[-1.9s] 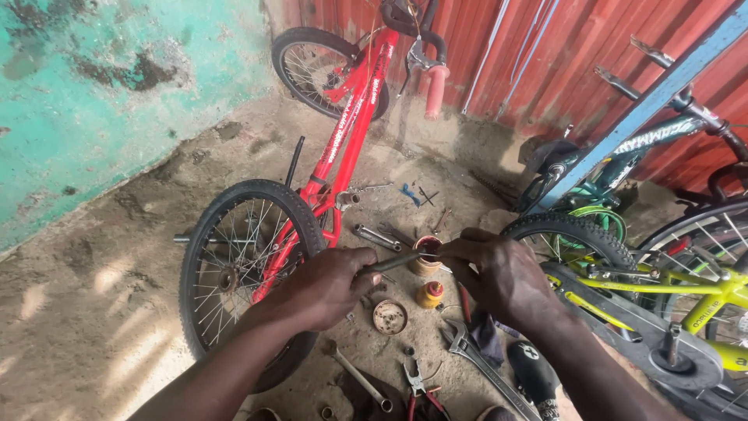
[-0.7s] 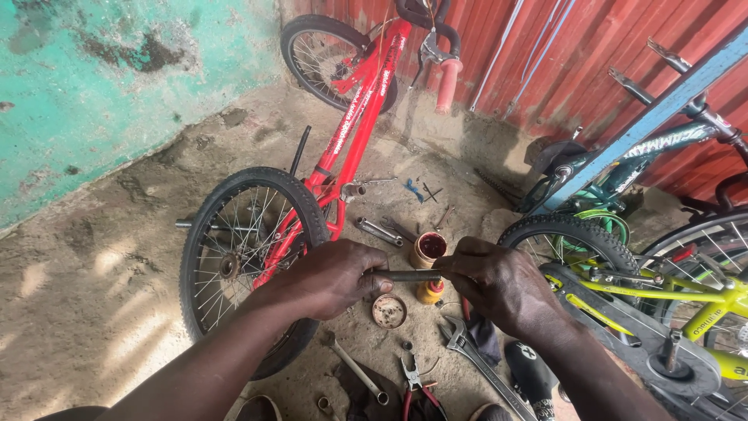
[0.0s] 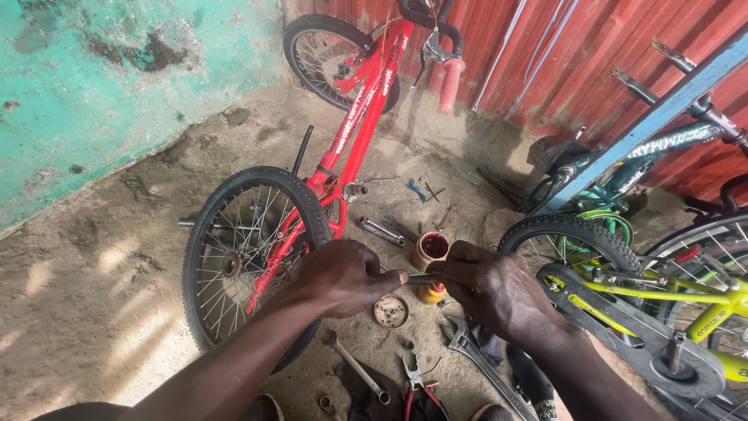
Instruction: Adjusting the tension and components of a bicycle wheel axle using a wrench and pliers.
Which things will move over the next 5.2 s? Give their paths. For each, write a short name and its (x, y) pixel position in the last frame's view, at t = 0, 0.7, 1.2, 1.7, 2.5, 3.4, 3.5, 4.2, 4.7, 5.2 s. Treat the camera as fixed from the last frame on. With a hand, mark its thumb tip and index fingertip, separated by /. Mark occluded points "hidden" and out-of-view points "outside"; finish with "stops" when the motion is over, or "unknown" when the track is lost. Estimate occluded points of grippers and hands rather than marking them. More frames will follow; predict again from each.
dark steel axle spindle: (403, 278) (370, 270) (353, 286) (367, 279) (374, 291) (377, 293) (376, 293) (376, 298) (377, 304) (386, 305)
small flanged axle bolt: hidden hidden hidden (407, 266) (420, 279) (423, 284) (422, 286) (428, 296) (430, 306) (428, 294)
left hand: (403, 274)/(368, 299) (362, 252)/(372, 282) (340, 271)/(364, 294) (367, 279)/(364, 315) (386, 288)/(362, 299) (380, 297)/(360, 307) (382, 296)/(359, 306) (390, 299)/(375, 301) (394, 308)/(374, 314) (386, 309)/(375, 325)
right hand: (445, 281)/(432, 279) (432, 329)/(434, 326) (365, 352)/(348, 326) (404, 284)/(405, 261) (418, 298)/(415, 272) (418, 309)/(406, 280) (417, 311)/(403, 285) (437, 264)/(428, 337) (431, 278)/(440, 334) (429, 312)/(414, 292)

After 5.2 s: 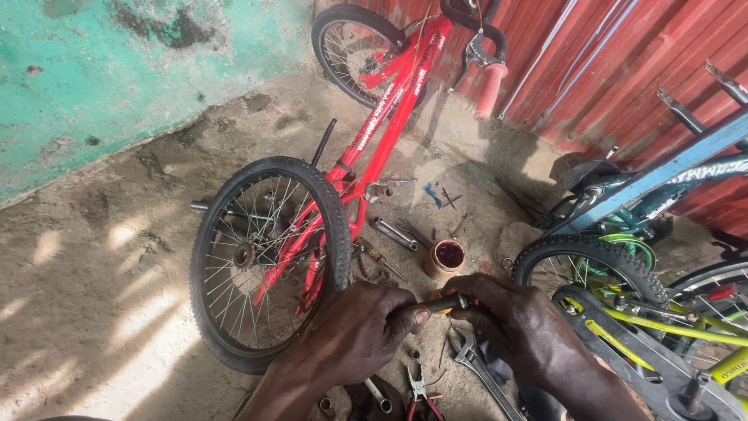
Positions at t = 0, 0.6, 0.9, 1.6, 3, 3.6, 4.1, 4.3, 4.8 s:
dark steel axle spindle: (418, 309) (416, 306) (416, 303) (413, 306) (420, 267) (400, 284) (404, 284) (408, 282) (413, 294)
small flanged axle bolt: (463, 302) (464, 310) (455, 298) (453, 304) (463, 278) (441, 295) (446, 293) (451, 292) (448, 309)
left hand: (420, 313)/(405, 327) (422, 308)/(400, 305) (419, 303)/(397, 316) (419, 315)/(398, 314) (425, 269)/(396, 270) (391, 289)/(377, 297) (385, 278)/(390, 284) (408, 289)/(392, 291) (410, 300)/(392, 290)
right hand: (463, 320)/(447, 298) (475, 282)/(462, 341) (444, 307)/(444, 313) (444, 319)/(438, 305) (487, 242)/(450, 316) (431, 305)/(450, 303) (437, 316)/(453, 287) (446, 311)/(460, 320) (452, 277)/(468, 348)

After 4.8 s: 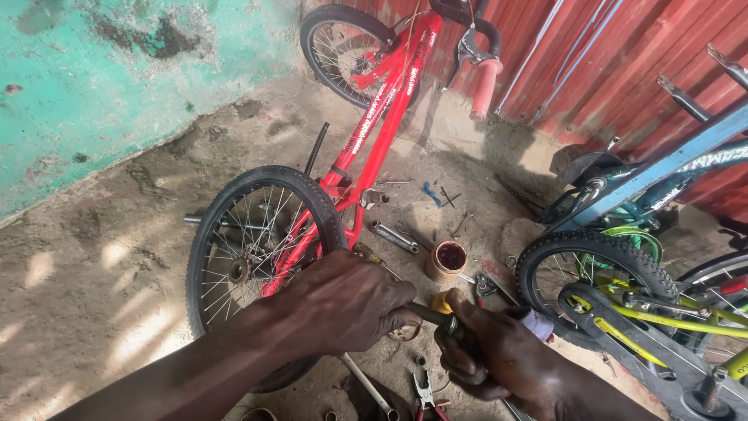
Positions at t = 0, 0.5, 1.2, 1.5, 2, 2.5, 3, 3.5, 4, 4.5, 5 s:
dark steel axle spindle: (414, 309) (411, 305) (410, 308) (409, 313) (411, 312) (402, 312) (409, 328) (410, 326) (409, 313) (413, 273) (414, 291)
small flanged axle bolt: (451, 324) (450, 323) (449, 323) (448, 326) (446, 331) (444, 335) (442, 340) (442, 335) (445, 320) (448, 279) (449, 289)
left hand: (410, 315)/(392, 305) (404, 309)/(382, 311) (390, 307)/(383, 305) (405, 319)/(378, 322) (387, 299)/(373, 298) (367, 294)/(353, 308) (390, 334)/(375, 330) (400, 331)/(377, 335) (386, 307)/(385, 317) (393, 270)/(394, 278) (375, 273)/(375, 281)
right hand: (454, 289)/(474, 366) (452, 306)/(461, 356) (455, 296)/(463, 365) (427, 328)/(447, 331) (447, 296)/(456, 352) (438, 312)/(448, 358) (418, 348)/(443, 328) (433, 349)/(438, 330) (444, 322)/(433, 317) (449, 287)/(439, 303) (446, 320)/(440, 278)

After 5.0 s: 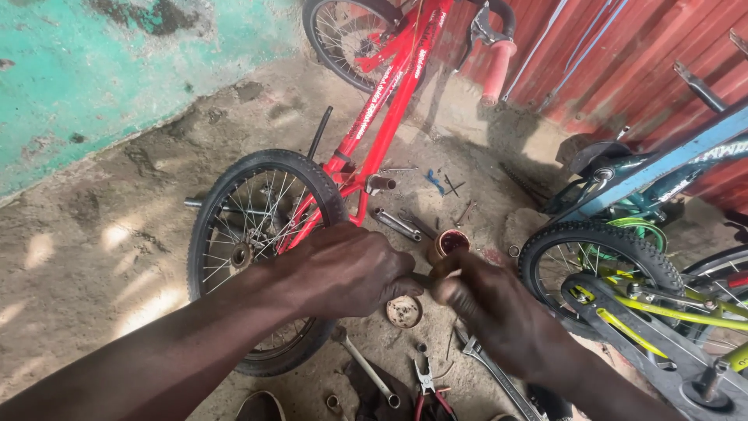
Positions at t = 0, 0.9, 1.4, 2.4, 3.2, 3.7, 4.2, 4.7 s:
dark steel axle spindle: (414, 278) (415, 280) (416, 287) (414, 290) (399, 275) (383, 272) (384, 248) (395, 254)
small flanged axle bolt: (450, 276) (451, 294) (450, 300) hidden (428, 272) (410, 266) (409, 242) (422, 244)
silver combination wrench: (365, 366) (365, 366) (365, 366) (365, 366) (355, 347) (391, 353) (447, 253) (484, 286)
left hand: (374, 260)/(375, 269) (390, 258)/(389, 273) (406, 286)/(388, 283) (407, 296)/(377, 309) (402, 274)/(379, 291) (386, 277)/(367, 285) (385, 255)/(364, 283) (395, 256)/(381, 285)
right hand: (447, 307)/(441, 265) (453, 275)/(450, 322) (456, 276)/(454, 331) (444, 298)/(440, 324) (353, 363)/(370, 359) (388, 365)/(393, 367) (456, 254)/(435, 273) (498, 261)/(463, 270)

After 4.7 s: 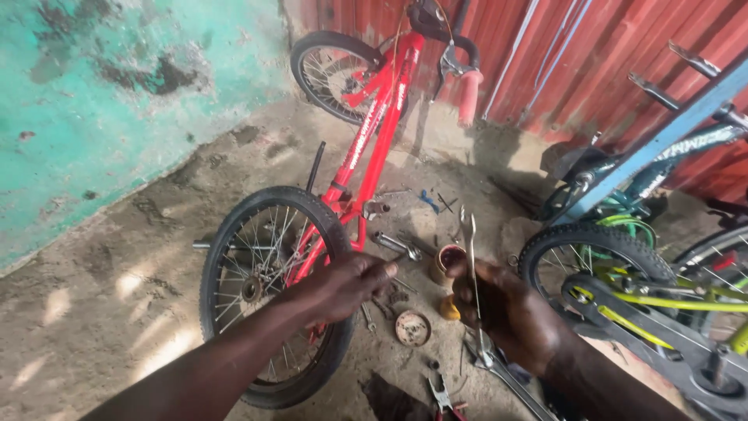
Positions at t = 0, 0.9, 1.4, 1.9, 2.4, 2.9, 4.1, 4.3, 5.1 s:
dark steel axle spindle: (389, 264) (406, 274) (403, 267) (389, 262) (424, 292) (419, 287) (400, 278) (396, 278) (402, 311)
small flanged axle bolt: (413, 253) (426, 264) (429, 261) (408, 253) (444, 284) (440, 279) (429, 280) (425, 274) (432, 315)
silver combination wrench: (475, 287) (455, 293) (454, 294) (486, 259) (475, 292) (472, 294) (450, 324) (477, 316) (451, 333)
left hand: (389, 266)/(378, 294) (406, 276)/(389, 308) (403, 273)/(383, 288) (374, 267)/(388, 273) (415, 286)/(392, 323) (413, 285)/(387, 322) (406, 285)/(376, 278) (404, 283)/(379, 293) (405, 313)/(368, 319)
right hand: (480, 260)/(451, 272) (456, 281)/(465, 326) (456, 279)/(455, 337) (487, 253)/(478, 291) (469, 278)/(477, 310) (469, 279)/(467, 317) (449, 290)/(452, 344) (469, 280)/(455, 303) (427, 330)/(429, 330)

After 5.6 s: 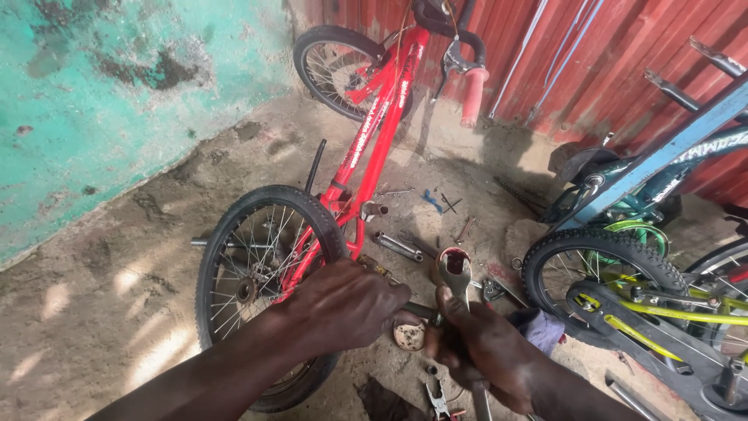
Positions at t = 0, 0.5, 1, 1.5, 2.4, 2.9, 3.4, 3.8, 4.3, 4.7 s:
dark steel axle spindle: (407, 306) (405, 316) (401, 324) (400, 329) (409, 352) (405, 311) (403, 305) (402, 341) (406, 315) (407, 298)
silver combination wrench: (470, 339) (459, 341) (453, 343) (442, 346) (456, 366) (451, 315) (454, 328) (460, 361) (457, 321) (453, 326)
left hand: (396, 300)/(384, 297) (406, 325)/(405, 333) (399, 331)/(372, 348) (404, 337)/(358, 340) (405, 352)/(350, 374) (412, 323)/(382, 333) (410, 314)/(377, 321) (408, 351)/(362, 370) (402, 318)/(403, 332) (410, 311)/(377, 324)
right hand: (444, 291)/(439, 344) (419, 329)/(432, 334) (407, 344)/(417, 329) (415, 334)/(427, 357) (432, 366)/(432, 355) (438, 321)/(426, 327) (427, 326)/(436, 335) (423, 365)/(414, 329) (434, 326)/(428, 344) (430, 333)/(428, 308)

